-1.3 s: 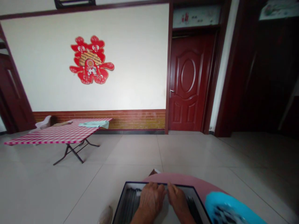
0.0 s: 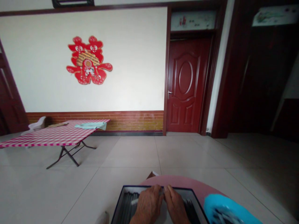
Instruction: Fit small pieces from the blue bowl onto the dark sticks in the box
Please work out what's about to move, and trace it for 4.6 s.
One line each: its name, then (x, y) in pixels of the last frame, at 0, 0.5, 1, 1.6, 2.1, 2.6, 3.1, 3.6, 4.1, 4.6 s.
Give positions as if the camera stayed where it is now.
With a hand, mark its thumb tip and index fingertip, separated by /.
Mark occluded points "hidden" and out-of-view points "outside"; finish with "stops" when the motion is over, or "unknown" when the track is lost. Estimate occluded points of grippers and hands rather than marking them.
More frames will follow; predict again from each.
left hand: (159, 193)/(161, 193) (157, 194)/(161, 195) (158, 193)/(160, 193) (158, 195)/(161, 195) (158, 195)/(160, 197) (158, 195)/(159, 198) (157, 194)/(158, 198) (151, 195)/(163, 189) (154, 196)/(164, 192) (163, 198)/(168, 198)
right hand: (167, 188)/(162, 190) (165, 187)/(161, 192) (166, 187)/(162, 191) (164, 188)/(161, 195) (165, 189)/(161, 194) (165, 190)/(161, 195) (165, 194)/(163, 194) (186, 198)/(180, 194) outside (175, 201)/(169, 194)

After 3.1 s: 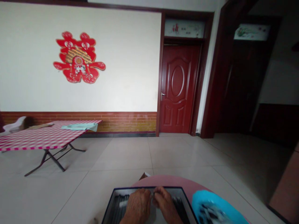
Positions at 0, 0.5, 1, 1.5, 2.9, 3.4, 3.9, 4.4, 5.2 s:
translucent white pen barrel: (124, 203) (125, 205) (127, 205) (126, 206) (119, 203) (114, 204) (113, 204) (116, 204) (144, 182)
left hand: (149, 195)/(150, 198) (143, 196)/(154, 189) (146, 197)/(156, 193) (155, 199)/(159, 198) (147, 190)/(149, 190) (141, 183)/(143, 182) (139, 181)/(142, 178) (138, 185)/(142, 179) (139, 175)/(139, 174)
right hand: (157, 195)/(155, 194) (176, 196)/(171, 193) (224, 220)/(218, 218) (166, 201)/(161, 194) (184, 221)/(178, 210) outside/(163, 214) (169, 217)/(160, 212) (145, 203)/(142, 203) (155, 187)/(155, 190)

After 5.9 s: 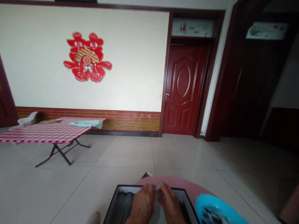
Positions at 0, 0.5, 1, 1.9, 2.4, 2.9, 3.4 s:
translucent white pen barrel: (157, 188) (161, 188) (158, 189) (159, 191) (158, 190) (161, 193) hidden
left hand: (152, 192)/(155, 192) (159, 190)/(159, 200) (157, 193)/(159, 190) (158, 192)/(160, 191) (156, 192)/(158, 191) (161, 194)/(162, 205) (157, 198)/(157, 190)
right hand: (162, 184)/(160, 183) (165, 183)/(161, 184) (163, 185)/(159, 182) (163, 185)/(160, 183) (163, 185)/(157, 184) (166, 186)/(163, 185) (179, 197)/(176, 194)

